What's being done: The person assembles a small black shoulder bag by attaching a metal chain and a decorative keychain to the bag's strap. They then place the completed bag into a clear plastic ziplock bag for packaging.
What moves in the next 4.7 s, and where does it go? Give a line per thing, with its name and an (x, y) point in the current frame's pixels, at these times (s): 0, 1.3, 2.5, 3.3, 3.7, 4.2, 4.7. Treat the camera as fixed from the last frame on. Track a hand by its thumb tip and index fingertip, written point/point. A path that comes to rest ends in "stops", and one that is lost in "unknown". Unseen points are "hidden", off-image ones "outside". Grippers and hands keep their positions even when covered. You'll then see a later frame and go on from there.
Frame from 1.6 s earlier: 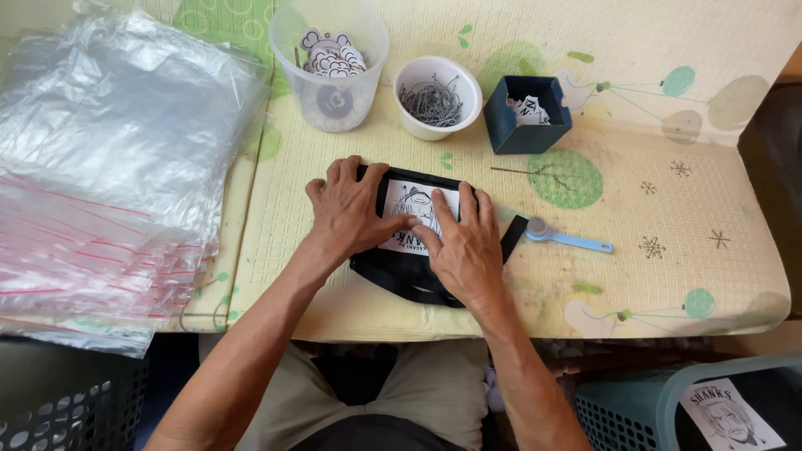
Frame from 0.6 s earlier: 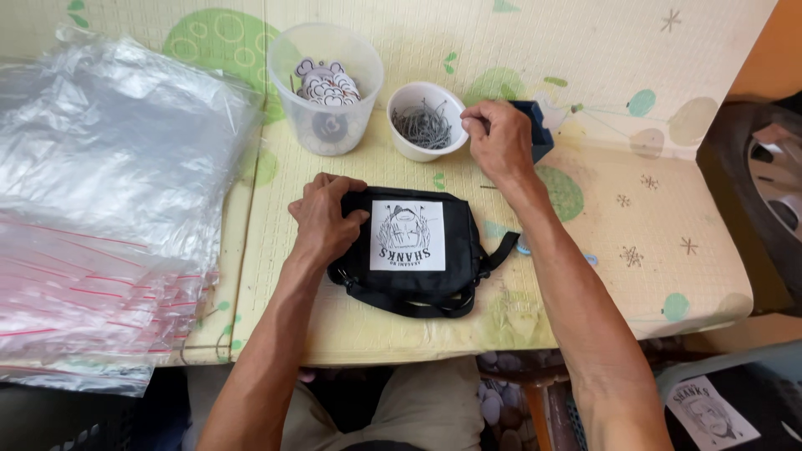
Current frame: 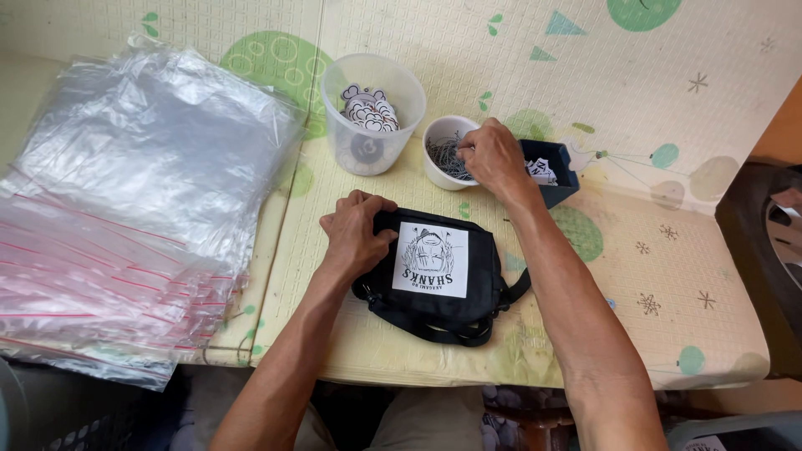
small thin metal chain: (457, 154) (481, 178) (432, 236) (438, 231) (435, 240) (438, 235) (437, 230)
left hand: (392, 238)/(393, 210) (404, 219)/(400, 201) (428, 242)/(430, 241) (439, 237)/(431, 242) (442, 251)/(435, 254) (440, 235)/(428, 211) (439, 233)/(425, 215)
right hand: (461, 153)/(460, 152) (491, 155)/(489, 172) (438, 221)/(435, 234) (445, 224)/(435, 222) (439, 235)/(433, 235) (439, 229)/(446, 218) (437, 227)/(436, 230)

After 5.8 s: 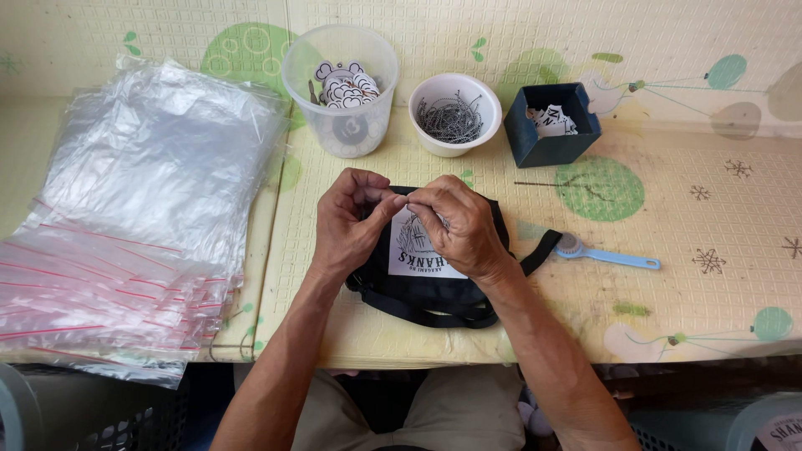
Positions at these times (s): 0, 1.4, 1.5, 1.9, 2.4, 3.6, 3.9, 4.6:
small thin metal chain: (407, 203) (506, 326) (485, 311) (497, 322) (506, 317) (494, 305) stops
left hand: (403, 198)/(386, 184) (476, 309)/(481, 308) (468, 315)/(484, 302) (475, 294)/(477, 298) (468, 297)/(490, 294) (478, 294)/(479, 294) (482, 288)/(480, 290) (482, 288)/(483, 291)
right hand: (412, 200)/(407, 199) (519, 332)/(514, 328) (495, 330)/(486, 322) (511, 335)/(501, 332) (517, 328)/(509, 319) (501, 306)/(496, 309) stops

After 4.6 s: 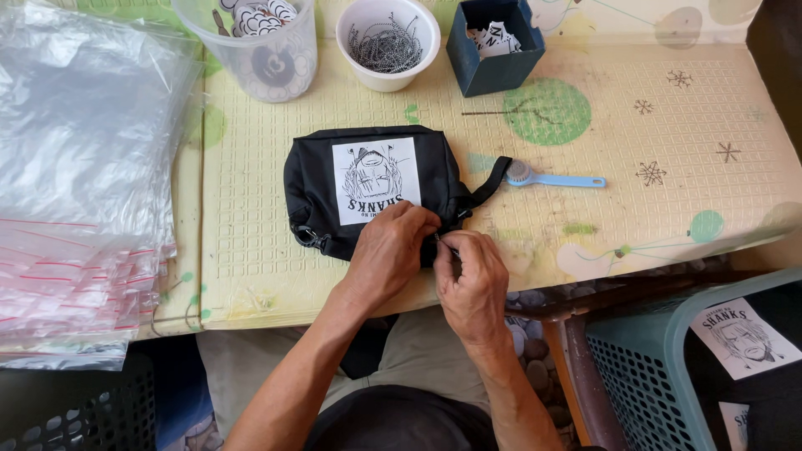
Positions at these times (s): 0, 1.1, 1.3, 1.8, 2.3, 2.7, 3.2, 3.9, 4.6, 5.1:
small thin metal chain: (440, 238) (447, 253) (447, 254) hidden hidden hidden (449, 242) (433, 233) (429, 229) (427, 230)
right hand: (445, 240)/(442, 245) (442, 241)/(442, 244) (441, 239)/(441, 244) (442, 238)/(441, 245) (441, 240)/(441, 244) (442, 239)/(442, 245) (439, 237)/(441, 229) (436, 235)/(432, 236) (431, 233)/(428, 229) (430, 233)/(427, 233)

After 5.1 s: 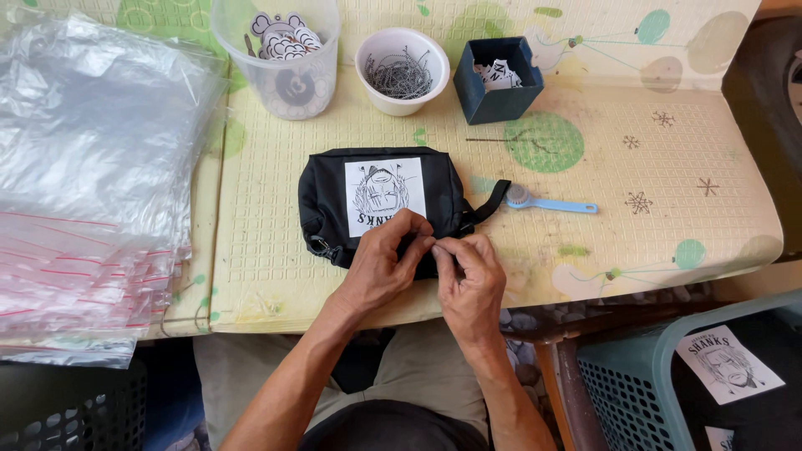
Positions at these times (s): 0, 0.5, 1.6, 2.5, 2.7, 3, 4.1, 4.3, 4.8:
cartoon skull-and-crossbones keychain tag: hidden hidden hidden (308, 62) (397, 231) (405, 245) (421, 242) (427, 236) (432, 261)
left hand: (431, 237)/(429, 237) (428, 237)/(423, 236) (282, 41)/(286, 28) (302, 13)/outside (398, 211)/(392, 203) (432, 266)/(405, 236) (426, 242)/(420, 236) (432, 241)/(430, 237) (452, 290)/(441, 265)

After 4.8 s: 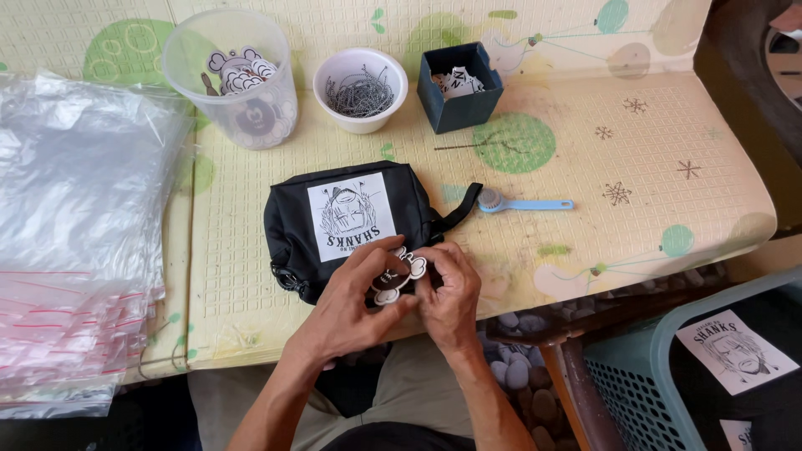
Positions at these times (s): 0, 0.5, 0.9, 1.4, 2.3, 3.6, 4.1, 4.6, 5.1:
cartoon skull-and-crossbones keychain tag: (393, 274) (382, 245) (391, 251) (392, 252) (397, 259) (405, 266) (404, 273) (381, 253) (381, 260)
left hand: (415, 302)/(404, 277) (387, 251)/(386, 244) (394, 256)/(397, 253) (396, 256)/(396, 255) (385, 244)/(409, 253) (405, 243)/(405, 231) (400, 263)/(405, 263) (404, 270)/(402, 269) (396, 265)/(392, 262)
right hand: (419, 260)/(412, 255) (413, 254)/(412, 256) (414, 248)/(413, 253) (413, 246)/(409, 252) (416, 249)/(411, 255) (423, 254)/(415, 248) (421, 268)/(406, 262) (412, 270)/(404, 266) (410, 267)/(399, 267)

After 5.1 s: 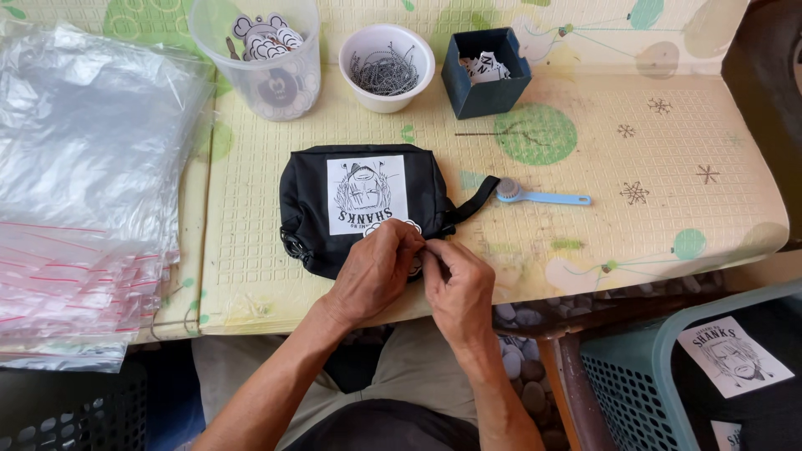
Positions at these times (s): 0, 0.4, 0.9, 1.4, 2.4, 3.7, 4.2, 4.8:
cartoon skull-and-crossbones keychain tag: (401, 242) (399, 241) (407, 248) stops
left hand: (415, 248)/(411, 244) (416, 253)/(416, 236) (411, 253)/(417, 217) (410, 250)/(411, 237) (403, 253)/(408, 247) (405, 252)/(410, 239) (407, 250)/(397, 231) (410, 247)/(390, 230)

